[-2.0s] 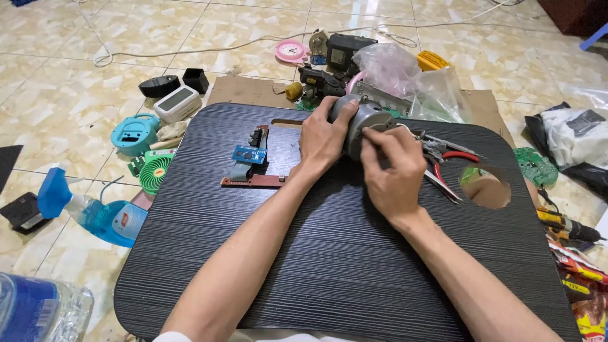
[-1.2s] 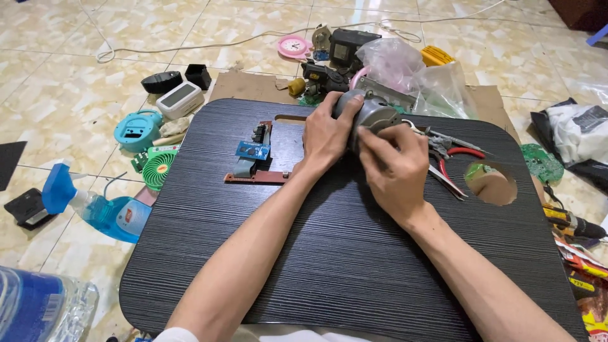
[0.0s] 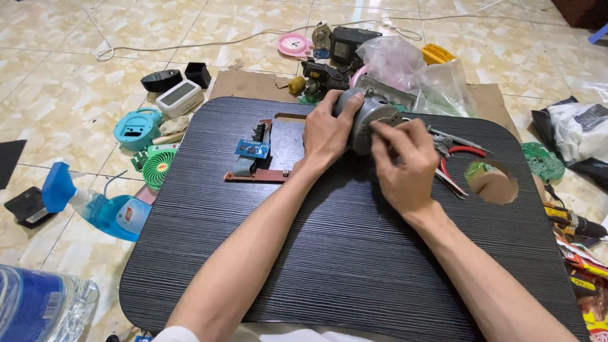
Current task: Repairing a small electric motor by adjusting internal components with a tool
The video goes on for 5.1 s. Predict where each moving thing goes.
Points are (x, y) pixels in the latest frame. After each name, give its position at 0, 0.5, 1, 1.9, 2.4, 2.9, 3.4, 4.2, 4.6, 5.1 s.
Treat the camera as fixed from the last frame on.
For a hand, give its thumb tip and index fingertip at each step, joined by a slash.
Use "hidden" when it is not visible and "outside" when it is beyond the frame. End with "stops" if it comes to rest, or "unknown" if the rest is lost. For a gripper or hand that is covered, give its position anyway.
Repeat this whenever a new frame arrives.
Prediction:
right hand: (374, 131)/(370, 123) (383, 123)/(383, 116) (383, 123)/(382, 118) (389, 119)/(389, 116) (388, 121)/(387, 116) (384, 123)/(382, 119) (376, 126)/(374, 122) (381, 127)/(378, 121) (371, 130)/(368, 125) (380, 126)/(379, 122)

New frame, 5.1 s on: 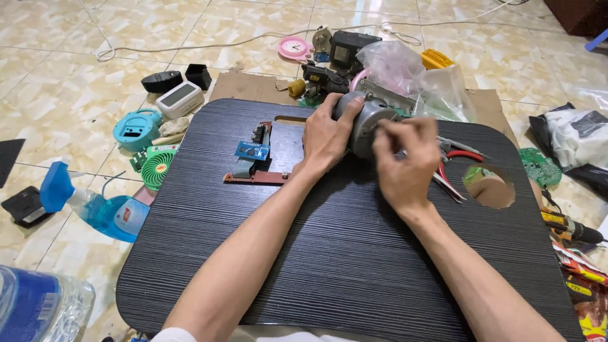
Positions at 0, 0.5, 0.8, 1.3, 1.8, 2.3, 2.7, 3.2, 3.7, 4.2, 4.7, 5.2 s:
gray metal electric motor: (365, 123) (365, 124) (365, 124) (365, 122) (370, 122) (369, 117) (369, 117) (353, 117) (351, 118) (353, 120) (361, 120) (361, 118)
left hand: (362, 101)/(351, 101) (360, 100)/(350, 102) (361, 100)/(350, 102) (360, 99)/(349, 100) (360, 106)/(334, 105) (362, 130)/(339, 121) (364, 117)/(343, 108) (368, 99)/(345, 88) (367, 98)/(349, 86) (366, 99)/(353, 88) (375, 94)/(356, 89) (372, 95)/(361, 88)
right hand: (381, 128)/(379, 124) (392, 123)/(392, 118) (394, 123)/(393, 118) (389, 129)/(384, 123) (399, 122)/(403, 118) (398, 125)/(403, 123) (401, 129)/(404, 126) (379, 137)/(381, 133) (373, 139)/(371, 132) (378, 141)/(373, 134) (389, 137)/(385, 133) (384, 138)/(381, 133)

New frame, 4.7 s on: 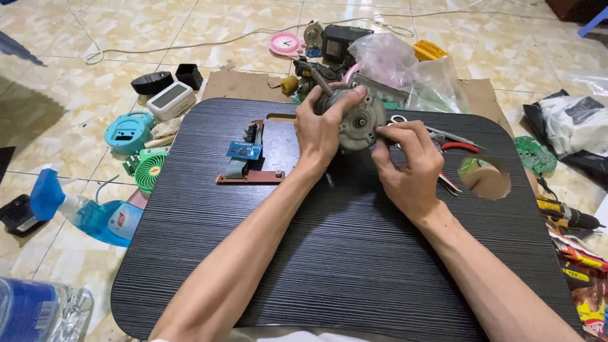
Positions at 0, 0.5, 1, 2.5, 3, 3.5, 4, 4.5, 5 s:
left hand: (366, 90)/(348, 86) (364, 92)/(353, 85) (350, 91)/(344, 87) (352, 95)/(346, 89) (353, 93)/(346, 89) (362, 96)/(342, 81) (362, 96)/(344, 80) (361, 100)/(344, 83) (361, 101)/(344, 82)
right hand: (382, 133)/(378, 130) (377, 135)/(374, 130) (377, 131)/(372, 122) (373, 136)/(368, 130) (375, 134)/(365, 128) (372, 138)/(367, 129) (374, 134)/(370, 127) (371, 139)/(364, 133) (377, 138)/(370, 130)

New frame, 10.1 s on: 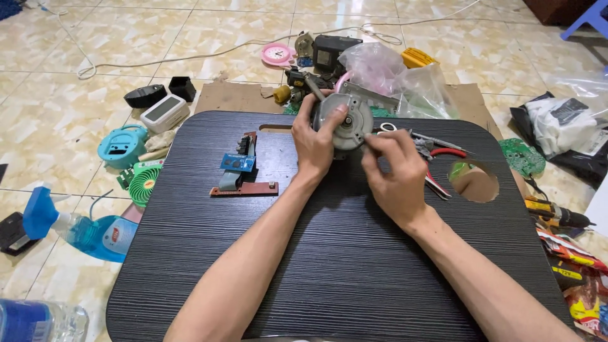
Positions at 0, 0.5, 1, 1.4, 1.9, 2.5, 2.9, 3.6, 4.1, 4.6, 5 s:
right hand: (368, 145)/(364, 139) (362, 150)/(355, 145) (359, 149)/(354, 142) (361, 149)/(355, 142) (361, 148)/(355, 142) (364, 146)/(359, 140) (364, 146)/(359, 140) (362, 150)/(356, 144) (363, 149)/(357, 142) (366, 145)/(360, 140) (357, 153)/(350, 147)

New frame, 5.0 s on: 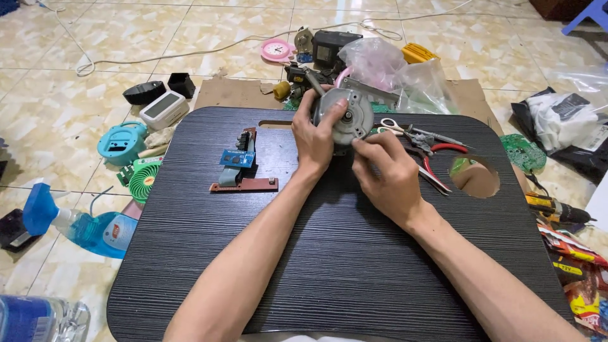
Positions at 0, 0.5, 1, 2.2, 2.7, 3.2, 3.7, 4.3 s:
left hand: (347, 102)/(336, 87) (347, 101)/(335, 87) (348, 103)/(335, 89) (347, 104)/(334, 89) (353, 106)/(342, 82) (350, 110)/(344, 93) (344, 107)/(336, 93) (337, 95)/(338, 92)
right hand: (357, 150)/(351, 143) (360, 147)/(354, 140) (358, 150)/(352, 143) (364, 144)/(358, 137) stops

